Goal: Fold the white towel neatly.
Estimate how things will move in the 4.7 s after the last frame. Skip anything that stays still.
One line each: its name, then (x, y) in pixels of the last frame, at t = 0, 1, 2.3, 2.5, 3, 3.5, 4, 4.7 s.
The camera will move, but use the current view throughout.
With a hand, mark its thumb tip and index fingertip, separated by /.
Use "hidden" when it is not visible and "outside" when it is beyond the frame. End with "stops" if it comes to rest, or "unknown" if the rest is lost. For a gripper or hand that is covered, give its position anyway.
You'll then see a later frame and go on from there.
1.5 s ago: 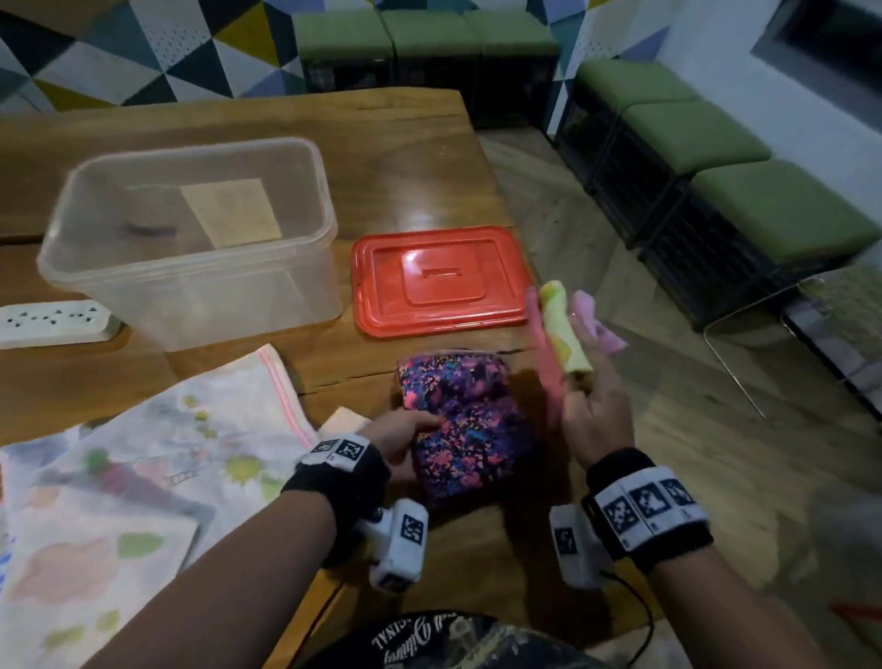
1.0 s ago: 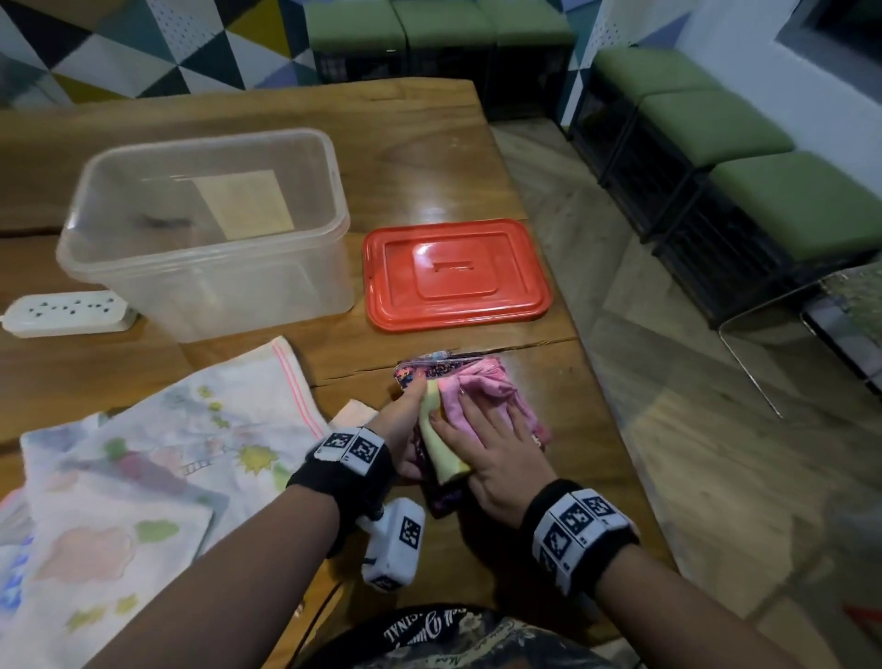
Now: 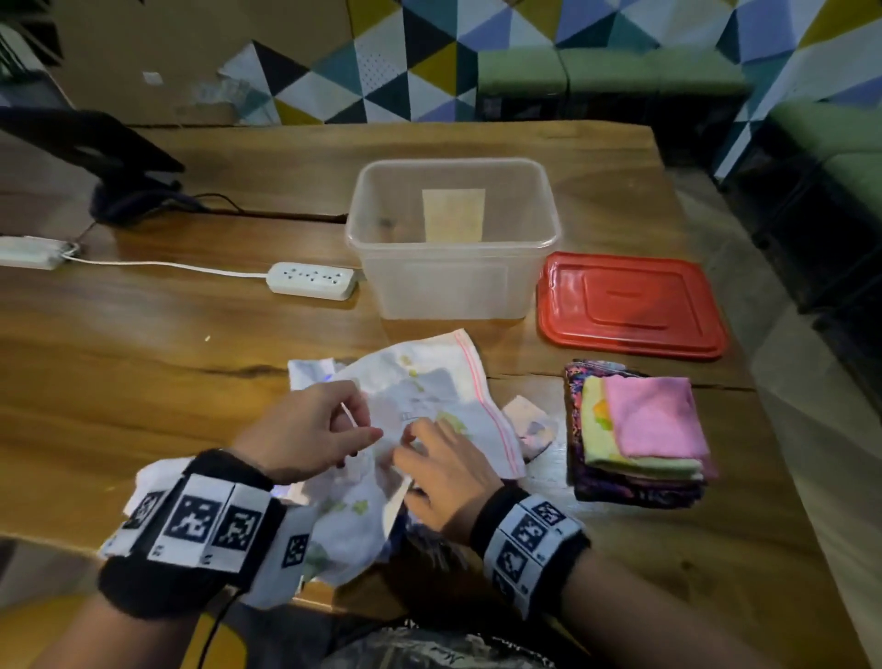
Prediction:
white towel with cartoon print: (400, 428) (493, 449) (487, 294) (491, 289) (489, 303) (482, 313) (513, 294) (503, 377)
left hand: (383, 431)/(364, 429) (545, 527)/(491, 534) (411, 204)/(395, 166) (397, 197)/(356, 130) (373, 203)/(378, 162) (373, 154)/(385, 189) (523, 201)/(562, 211) (504, 336)/(473, 286)
right hand: (411, 485)/(393, 466) (551, 400)/(518, 421) (644, 254)/(659, 232) (654, 241)/(657, 224) (652, 236)/(661, 231) (646, 179)/(630, 236) (530, 233)/(552, 220) (529, 360)/(582, 289)

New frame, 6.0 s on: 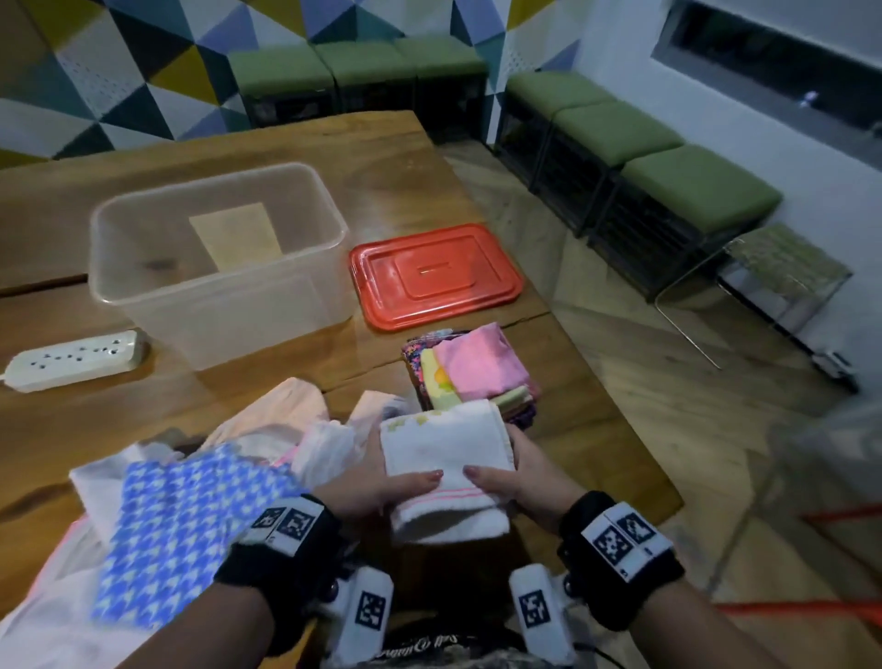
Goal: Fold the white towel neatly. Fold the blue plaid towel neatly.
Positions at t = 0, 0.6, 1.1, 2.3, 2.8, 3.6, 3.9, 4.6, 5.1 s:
bundle of pink and yellow cloths: (477, 368) (479, 367) (476, 360) (545, 293) (489, 344) (457, 357) stops
white towel with cartoon print: (446, 466) (383, 436) (366, 428) (466, 354) (433, 392) stops
blue plaid towel: (186, 531) (186, 531) (186, 531) (186, 531) (186, 531) (186, 531) (191, 524) (242, 419) (218, 397)
left hand: (452, 473)/(417, 423) (361, 443)/(361, 401) (359, 439)/(344, 396) (450, 380)/(447, 330) (441, 372)/(438, 343) (217, 466)/(212, 455) (263, 572)/(242, 492) (249, 382)/(268, 338) (176, 430)/(249, 339)
right hand: (461, 476)/(473, 428) (455, 426)/(460, 355) (468, 396)/(449, 351) (537, 312)/(530, 278) (449, 419)/(445, 362) (287, 518)/(340, 518) (257, 477)/(288, 488) (339, 369)/(333, 369) (316, 376)/(297, 380)

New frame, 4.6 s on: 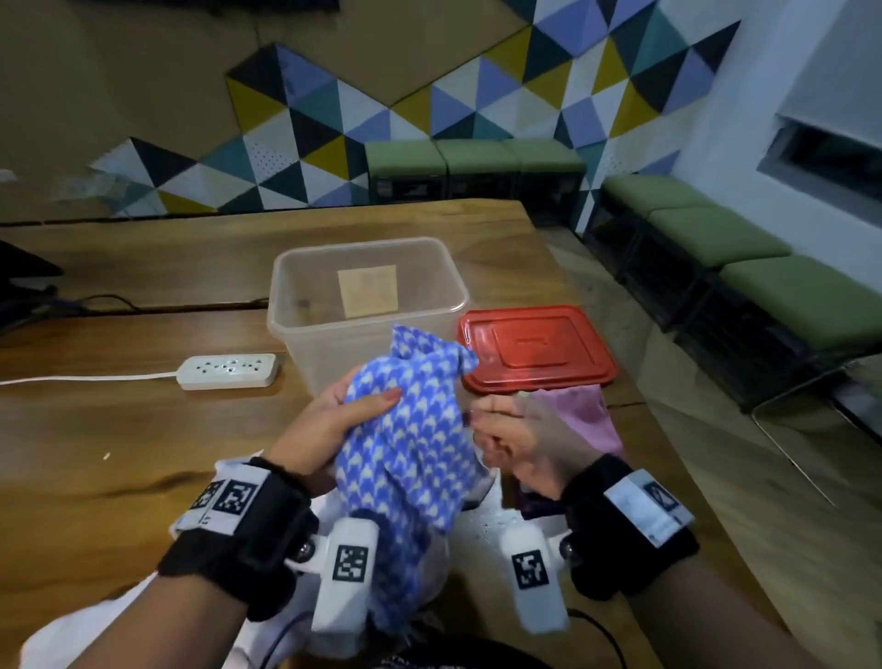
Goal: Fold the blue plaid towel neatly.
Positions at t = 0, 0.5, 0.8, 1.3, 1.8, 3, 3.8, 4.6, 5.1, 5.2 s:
blue plaid towel: (407, 441) (399, 419) (433, 412) (444, 411) (442, 411) (444, 409) (473, 433) (432, 444) (479, 420) (480, 424)
left hand: (415, 412)/(416, 379) (371, 438)/(412, 378) (370, 396)/(359, 380) (376, 418)/(343, 326) (334, 365)/(343, 338) (332, 330)/(331, 346) (454, 421)/(445, 399) (434, 445)/(417, 421) (474, 416)/(452, 402) (467, 422)/(453, 405)
right hand: (463, 417)/(461, 416) (446, 420)/(427, 420) (542, 354)/(529, 367) (553, 355)/(570, 325) (532, 368)/(535, 341) (552, 332)/(543, 359) (491, 386)/(479, 368) (520, 468)/(529, 403) (546, 448)/(549, 406) (534, 473)/(548, 411)

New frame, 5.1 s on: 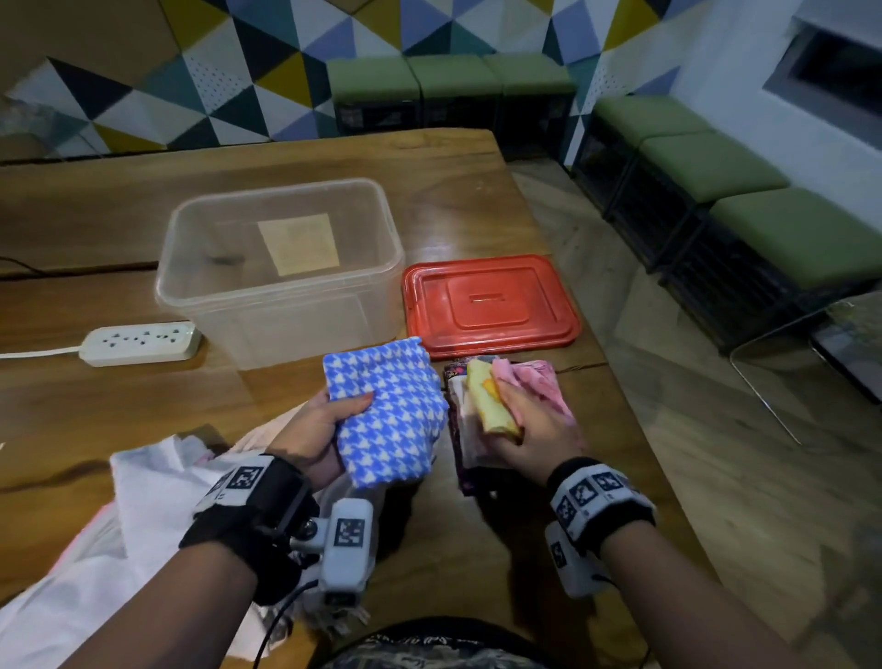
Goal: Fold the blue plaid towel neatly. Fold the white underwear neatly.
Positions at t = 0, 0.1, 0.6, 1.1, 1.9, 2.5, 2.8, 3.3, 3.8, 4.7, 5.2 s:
bundle of pink and yellow cloths: (517, 393) (517, 397) (538, 384) (651, 319) (533, 392) (345, 447) stops
blue plaid towel: (387, 411) (393, 413) (427, 406) (521, 416) (491, 468) stops
white underwear with pink trim: (319, 556) (319, 556) (319, 556) (319, 556) (319, 539) (319, 527) (298, 533) (242, 429) (251, 374) (266, 393) (353, 349)
left hand: (392, 401)/(382, 377) (389, 405)/(384, 380) (422, 394)/(414, 375) (499, 411)/(497, 398) (428, 395)/(429, 384) (284, 473)/(277, 470) (307, 571)/(299, 520) (238, 394)/(251, 371) (249, 303)/(308, 297) (239, 329)/(243, 336) (356, 432)/(346, 370)
right hand: (486, 426)/(495, 376) (474, 451)/(494, 381) (524, 395)/(513, 373) (604, 340)/(608, 298) (465, 456)/(476, 382) (322, 555)/(330, 509) (329, 484)/(330, 489) (411, 277)/(403, 239) (340, 308)/(332, 296) (397, 267)/(361, 274) (365, 194)/(371, 228)

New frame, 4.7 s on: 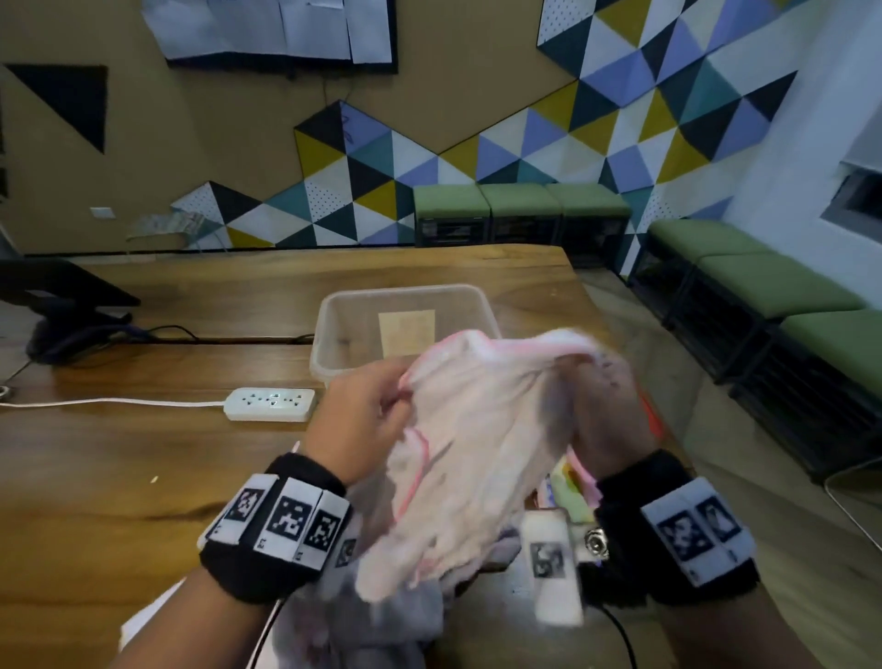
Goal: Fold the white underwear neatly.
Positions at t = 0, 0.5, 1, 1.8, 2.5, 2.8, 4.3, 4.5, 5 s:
white underwear with pink trim: (469, 441) (526, 418) (451, 388) (405, 392) (452, 488) (465, 446) (481, 470) (465, 508) (461, 506)
left hand: (406, 396)/(416, 402) (481, 496)/(470, 441) (450, 339)/(467, 315) (285, 413)/(332, 358) (413, 456)/(387, 387) (464, 382)/(472, 369) (475, 452)/(480, 379) (472, 409)/(466, 349) (475, 442)/(463, 392)
right hand: (548, 359)/(526, 362) (558, 312)/(533, 330) (466, 432)/(454, 414) (583, 352)/(571, 344) (500, 359)/(494, 324) (495, 388)/(477, 350) (483, 372)/(490, 354) (442, 471)/(436, 437) (444, 437)/(450, 447)

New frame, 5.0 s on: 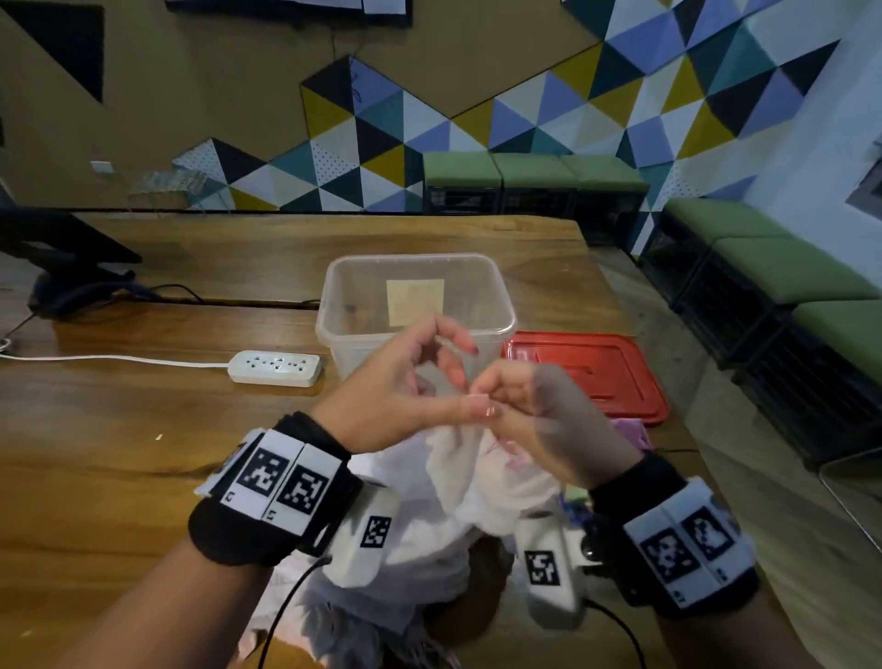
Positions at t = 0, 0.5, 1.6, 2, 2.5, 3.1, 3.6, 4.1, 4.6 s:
white underwear with pink trim: (469, 476) (455, 464) (440, 435) (468, 392) (467, 421) (435, 442) (409, 464) (445, 452) (469, 473)
left hand: (489, 413)/(478, 361) (487, 383)/(441, 425) (415, 409)/(414, 375) (351, 287)/(378, 282) (369, 408)/(381, 386) (357, 365)/(337, 355) (435, 382)/(439, 344) (386, 332)/(388, 328) (455, 390)/(472, 391)
right hand: (457, 406)/(463, 416) (459, 416)/(448, 367) (501, 339)/(508, 346) (585, 285)/(590, 299) (606, 299)/(609, 308) (586, 327)/(587, 327) (425, 422)/(413, 361) (507, 364)/(513, 353) (511, 362)/(513, 351)

